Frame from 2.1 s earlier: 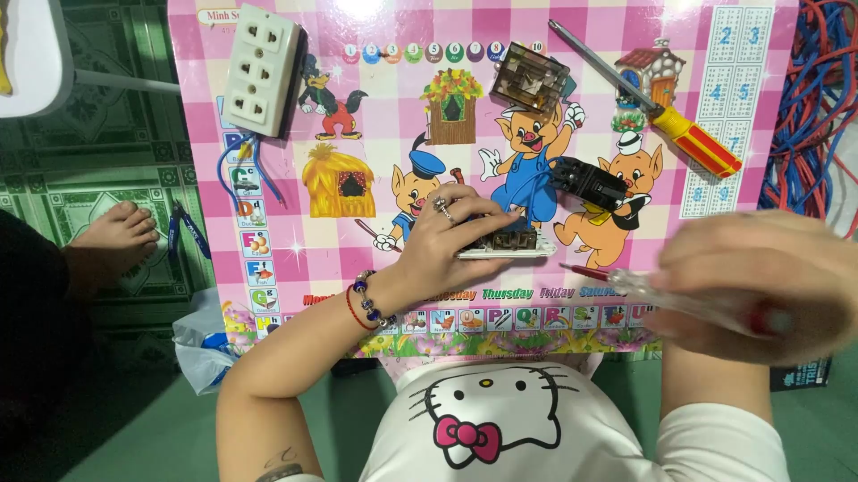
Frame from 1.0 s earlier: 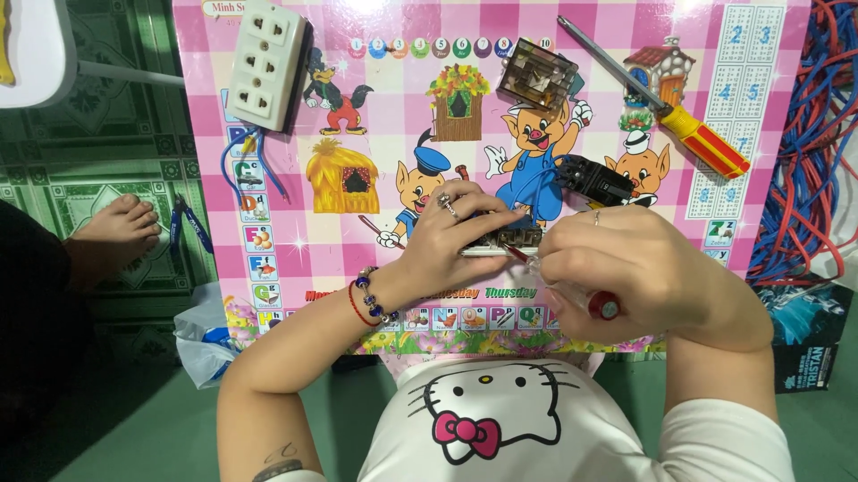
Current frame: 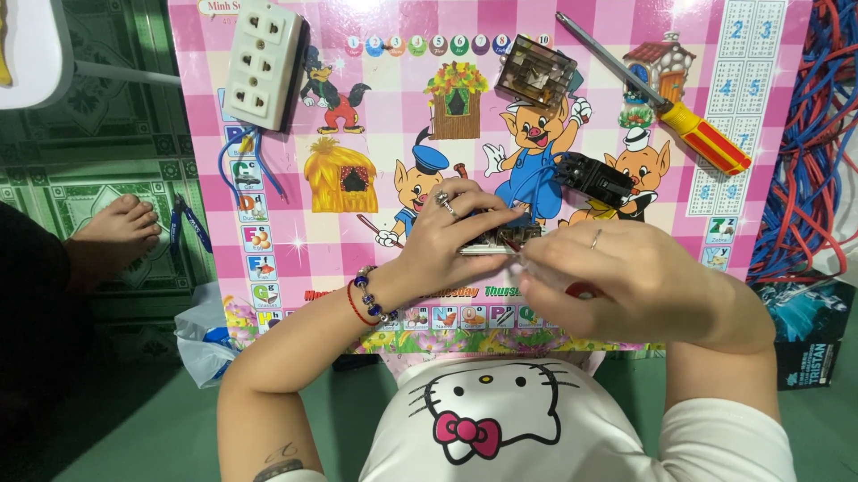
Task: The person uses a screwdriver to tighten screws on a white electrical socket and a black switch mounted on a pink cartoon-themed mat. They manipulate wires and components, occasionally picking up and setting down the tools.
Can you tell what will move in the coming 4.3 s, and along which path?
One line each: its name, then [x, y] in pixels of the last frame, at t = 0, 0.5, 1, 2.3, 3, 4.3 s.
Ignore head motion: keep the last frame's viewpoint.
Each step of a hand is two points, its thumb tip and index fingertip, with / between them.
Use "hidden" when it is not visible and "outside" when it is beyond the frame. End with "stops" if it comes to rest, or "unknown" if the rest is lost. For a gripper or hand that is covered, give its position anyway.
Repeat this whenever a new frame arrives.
clear tester screwdriver with red cap: [544, 270] [539, 275] [541, 267] [532, 275] [535, 279] [530, 291]
right hand: [521, 282]/[527, 266] [520, 288]/[543, 284] [524, 289]/[537, 254] [523, 307]/[524, 272] [521, 314]/[527, 271] [532, 318]/[513, 271]

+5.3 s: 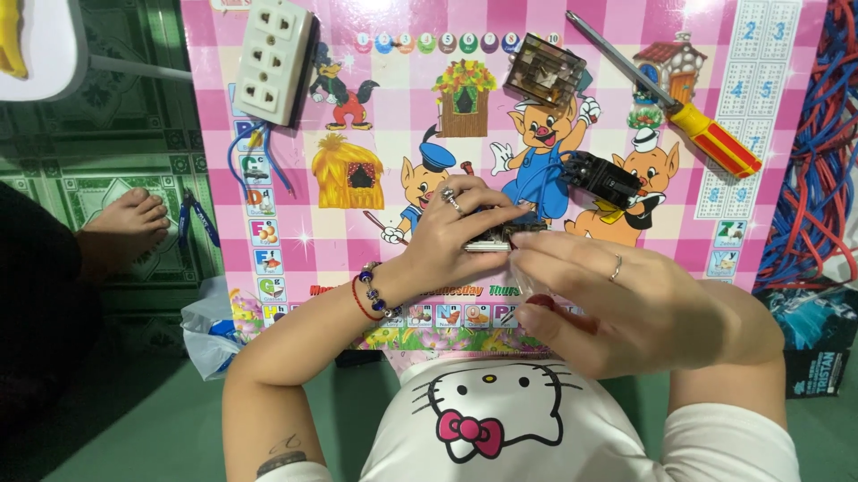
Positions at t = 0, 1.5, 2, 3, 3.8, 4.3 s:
clear tester screwdriver with red cap: [527, 281] [525, 273] [519, 295] [526, 292] [538, 265] [532, 276]
left hand: [516, 242]/[524, 208] [514, 241]/[523, 208] [517, 250]/[522, 208] [512, 266]/[524, 207] [518, 247]/[525, 205] [519, 244]/[526, 207]
right hand: [526, 314]/[521, 262] [540, 298]/[521, 259] [526, 335]/[510, 291] [535, 325]/[517, 286] [565, 295]/[551, 265] [549, 305]/[518, 256]

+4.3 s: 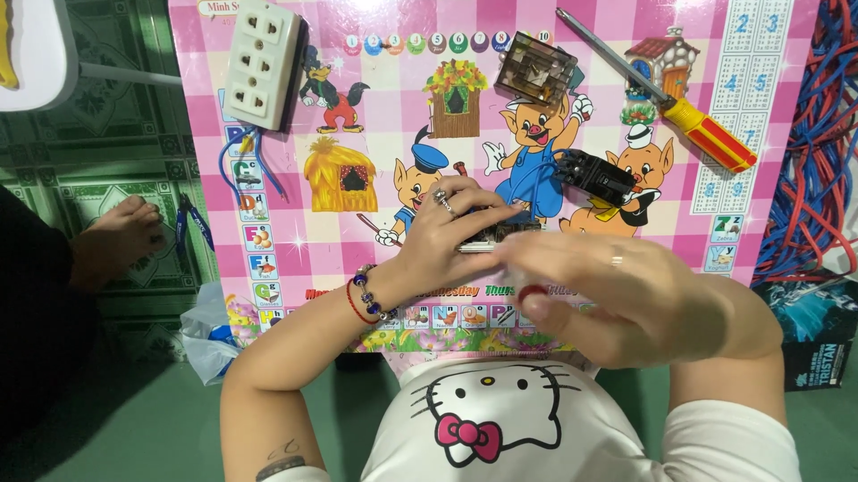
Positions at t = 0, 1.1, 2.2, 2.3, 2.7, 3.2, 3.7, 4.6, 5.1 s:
right hand: [538, 309]/[506, 260] [550, 298]/[523, 256] [548, 309]/[522, 272] [542, 303]/[537, 257] [538, 324]/[520, 283] [553, 307]/[538, 267] [555, 310]/[516, 272] [551, 310]/[534, 275] [547, 310]/[537, 275]

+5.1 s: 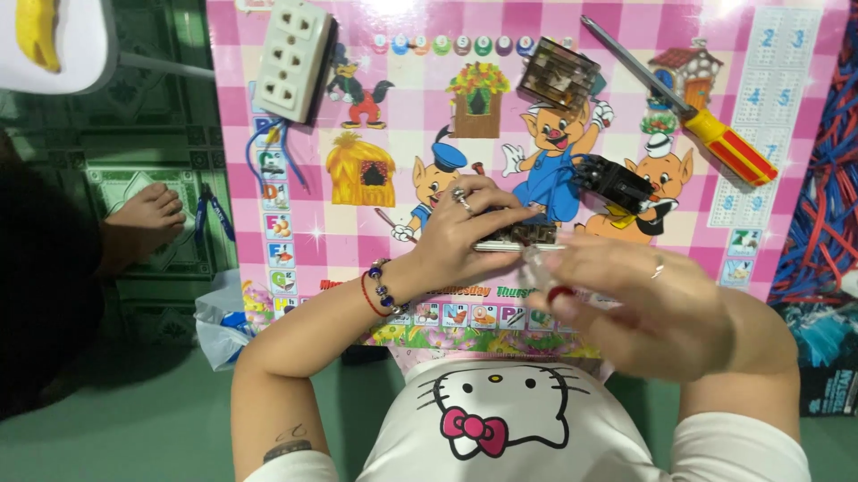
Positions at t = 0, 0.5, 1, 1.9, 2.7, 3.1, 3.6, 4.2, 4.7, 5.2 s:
clear tester screwdriver with red cap: [540, 273] [787, 256] [708, 193] [705, 81] [636, 180] [597, 235] [594, 220] [600, 236] [603, 241] [610, 236]
right hand: [563, 308]/[555, 273] [667, 229]/[658, 218] [594, 201]/[560, 198] [580, 66]/[586, 78] [565, 146]/[566, 157] [563, 246]/[554, 244] [554, 234]/[548, 233] [559, 234]/[555, 234] [560, 234]/[556, 234] [569, 234]/[556, 225]

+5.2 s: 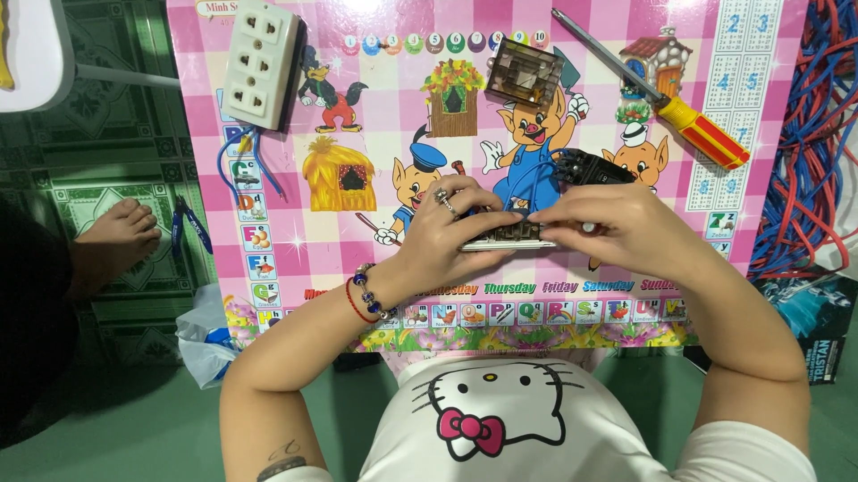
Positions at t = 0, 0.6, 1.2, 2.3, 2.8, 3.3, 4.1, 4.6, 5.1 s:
clear tester screwdriver with red cap: [589, 228] [609, 231] [645, 248] [600, 250] [588, 268] [572, 274] [571, 265] [591, 253] [585, 273]
right hand: [549, 227]/[535, 220] [565, 245]/[588, 220] [619, 260]/[627, 234] [591, 272]/[631, 263] [561, 283]/[591, 249] [585, 308]/[567, 248] [591, 288]/[568, 243] [556, 253]/[635, 263] [602, 286]/[589, 255]

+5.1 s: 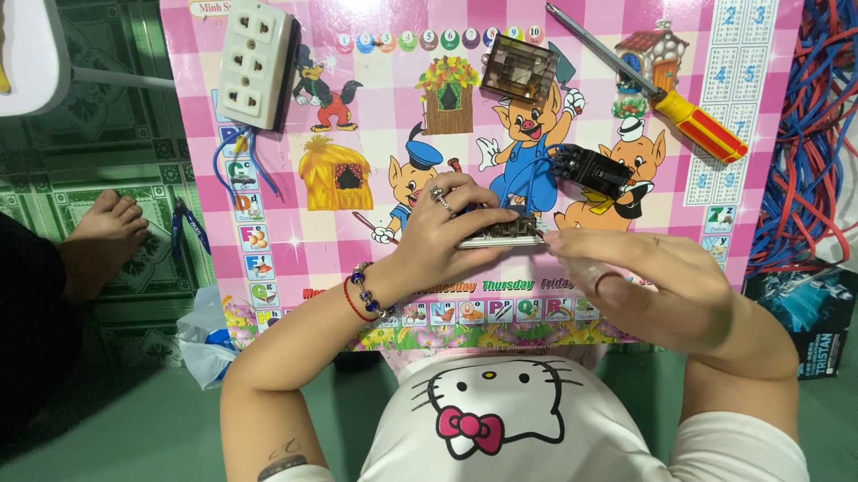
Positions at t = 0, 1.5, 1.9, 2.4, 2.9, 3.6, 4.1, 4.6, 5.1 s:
clear tester screwdriver with red cap: [582, 269] [585, 256] [583, 255] [597, 259] [585, 262] [597, 256] [585, 260] [582, 256] [582, 263]
right hand: [599, 282]/[586, 251] [593, 271]/[595, 254] [593, 273]/[597, 257] [580, 271]/[609, 253] [600, 282]/[614, 268] [597, 276]/[634, 271] [587, 280]/[613, 275] [583, 278]/[620, 269] [581, 283]/[609, 269]

